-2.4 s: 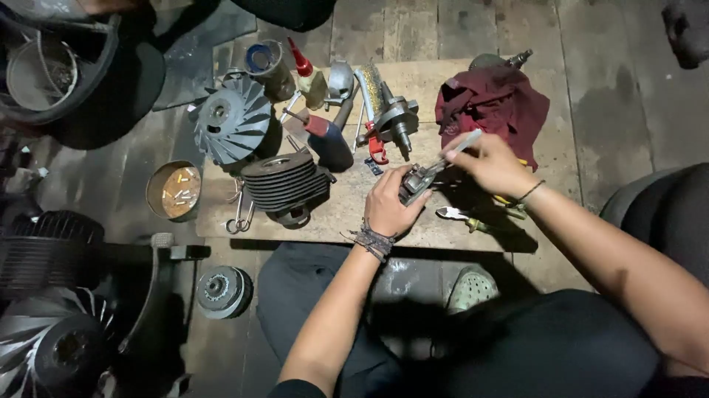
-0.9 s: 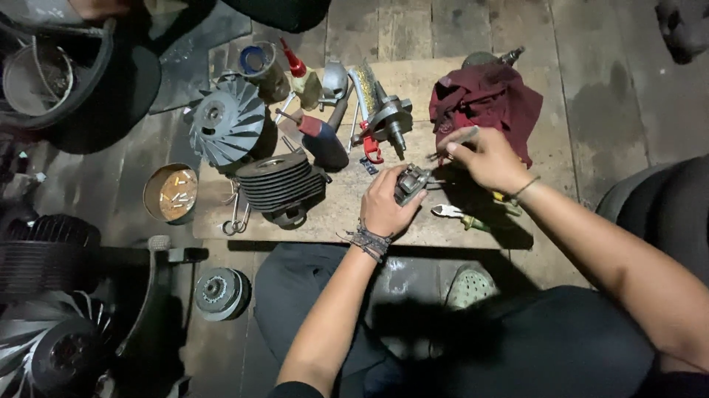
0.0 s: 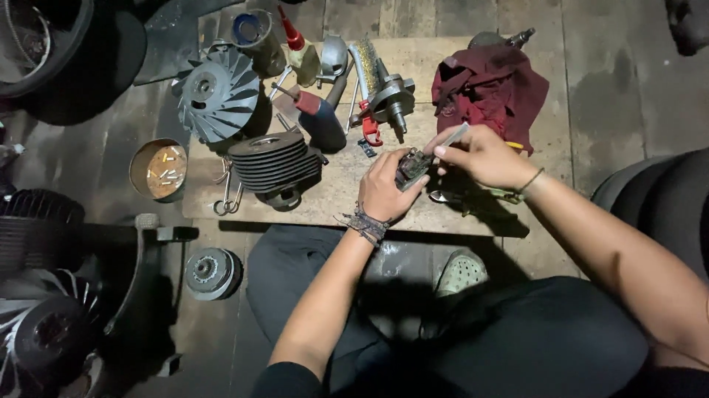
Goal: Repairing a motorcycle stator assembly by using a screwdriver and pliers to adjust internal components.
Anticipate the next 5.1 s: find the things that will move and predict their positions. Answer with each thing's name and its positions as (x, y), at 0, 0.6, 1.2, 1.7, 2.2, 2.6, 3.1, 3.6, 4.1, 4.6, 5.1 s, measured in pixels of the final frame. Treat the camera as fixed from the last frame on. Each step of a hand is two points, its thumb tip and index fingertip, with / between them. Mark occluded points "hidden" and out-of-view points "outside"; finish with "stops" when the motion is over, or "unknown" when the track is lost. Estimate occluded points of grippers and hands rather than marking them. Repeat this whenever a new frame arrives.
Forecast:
small metal stator component: (413, 168) (407, 173) (413, 162) (419, 164) (430, 168) (411, 155) (419, 160) (421, 165) stops
slim flat metal tool: (445, 145) (472, 118) (475, 121) (472, 123) (467, 128) (470, 128) (452, 137) (469, 126) (451, 142) (460, 133) (468, 129)
left hand: (427, 179)/(409, 150) (408, 188)/(397, 160) (419, 173)/(404, 158) (425, 176)/(410, 164) (439, 180)/(424, 151) (417, 167)/(405, 145) (420, 174)/(410, 149) (418, 179)/(413, 150) stops
right hand: (433, 148)/(424, 144) (466, 118)/(459, 110) (467, 120)/(461, 112) (469, 117)/(460, 113) (464, 123)/(456, 117) (469, 131)/(461, 124) (441, 144)/(437, 135) (457, 127)/(453, 121) (444, 154)/(437, 146) (454, 138)/(448, 131) (458, 134)/(452, 127)

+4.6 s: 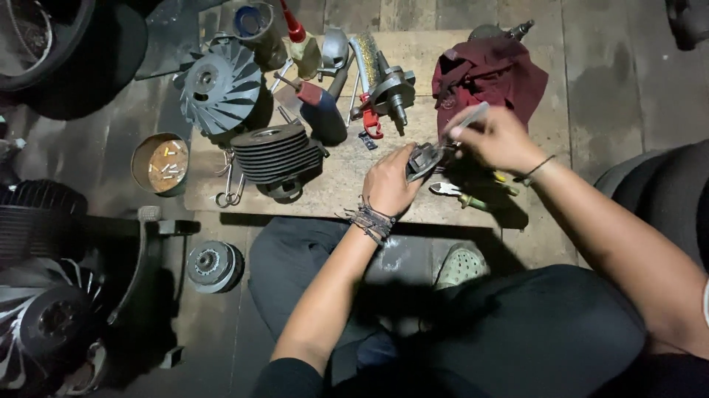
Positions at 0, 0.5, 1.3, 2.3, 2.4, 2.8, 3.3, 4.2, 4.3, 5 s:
slim flat metal tool: (460, 126) (467, 121) (455, 135) (467, 132) (461, 140) (456, 142) (453, 141) (463, 130) (459, 132) (442, 153)
right hand: (454, 131)/(448, 124) (457, 127)/(452, 119) (446, 148)/(437, 142) (462, 142)/(459, 139) (448, 148)/(443, 142) (444, 152)/(439, 145) (444, 154)/(440, 147) (456, 134)/(453, 129) (452, 137)/(446, 137) (435, 162)/(443, 159)

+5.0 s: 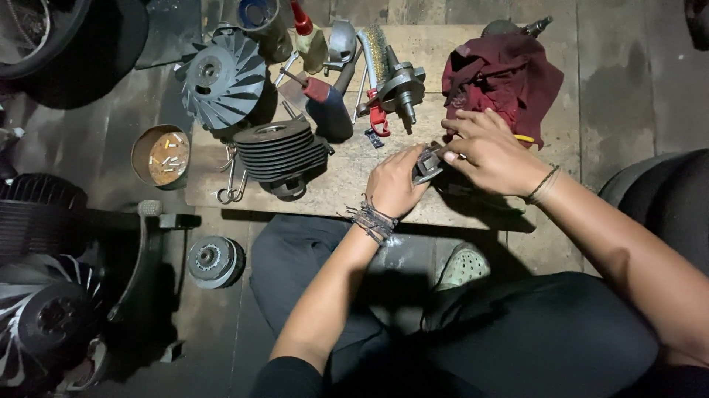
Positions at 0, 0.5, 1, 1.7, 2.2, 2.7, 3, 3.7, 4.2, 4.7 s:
slim flat metal tool: (452, 153) (472, 137) (474, 132) (472, 130) (461, 140) (476, 126) (466, 131) (464, 137) (474, 127) (461, 140)
right hand: (445, 162)/(452, 158) (474, 117)/(488, 144) (473, 130)/(469, 127) (472, 134)/(462, 126) (461, 141)/(450, 132) (472, 127)/(460, 121) (459, 145)/(449, 135) (454, 149)/(442, 139) (449, 151)/(437, 142) (466, 137)/(454, 127)

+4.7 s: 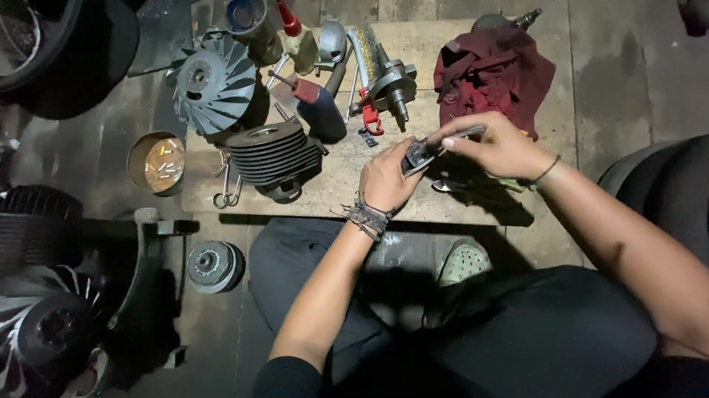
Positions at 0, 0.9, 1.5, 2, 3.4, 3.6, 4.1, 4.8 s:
slim flat metal tool: (453, 137) (462, 126) (455, 128) (457, 131) (468, 124) (452, 137) (476, 127) (474, 126)
right hand: (458, 133)/(446, 124) (457, 123)/(447, 120) (450, 129)/(440, 125) (450, 133)/(439, 123) (460, 124)/(449, 119) (441, 144)/(431, 138) (470, 127)/(458, 124) (468, 131)/(457, 129)

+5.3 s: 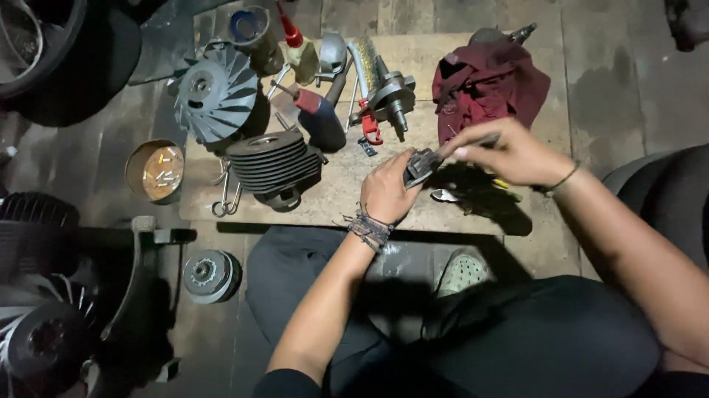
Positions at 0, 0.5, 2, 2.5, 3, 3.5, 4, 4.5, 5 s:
slim flat metal tool: (465, 145) (461, 149) (469, 141) (462, 149) (460, 143) (471, 142) (454, 157) (467, 140) (462, 149)
right hand: (454, 155)/(439, 153) (455, 156)/(441, 154) (467, 146)/(455, 142) (450, 157)/(436, 151) (454, 157)/(440, 152) (466, 153)/(451, 150) (445, 167)/(433, 163) (464, 145)/(451, 145) (450, 156)/(437, 152)

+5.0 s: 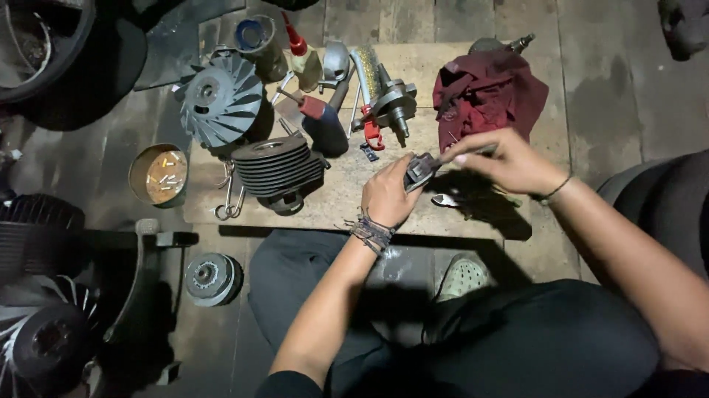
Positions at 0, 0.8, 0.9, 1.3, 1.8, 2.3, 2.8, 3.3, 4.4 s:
slim flat metal tool: (463, 155) (458, 161) (468, 148) (473, 143) (454, 162) (465, 147) (464, 151) (466, 150) (469, 146)
right hand: (452, 162)/(439, 158) (450, 170)/(437, 168) (467, 152)/(454, 151) (471, 146)/(458, 146) (443, 171)/(430, 171) (460, 148)/(450, 146) (452, 159)/(438, 154) (458, 166)/(446, 161) (463, 146)/(454, 143)

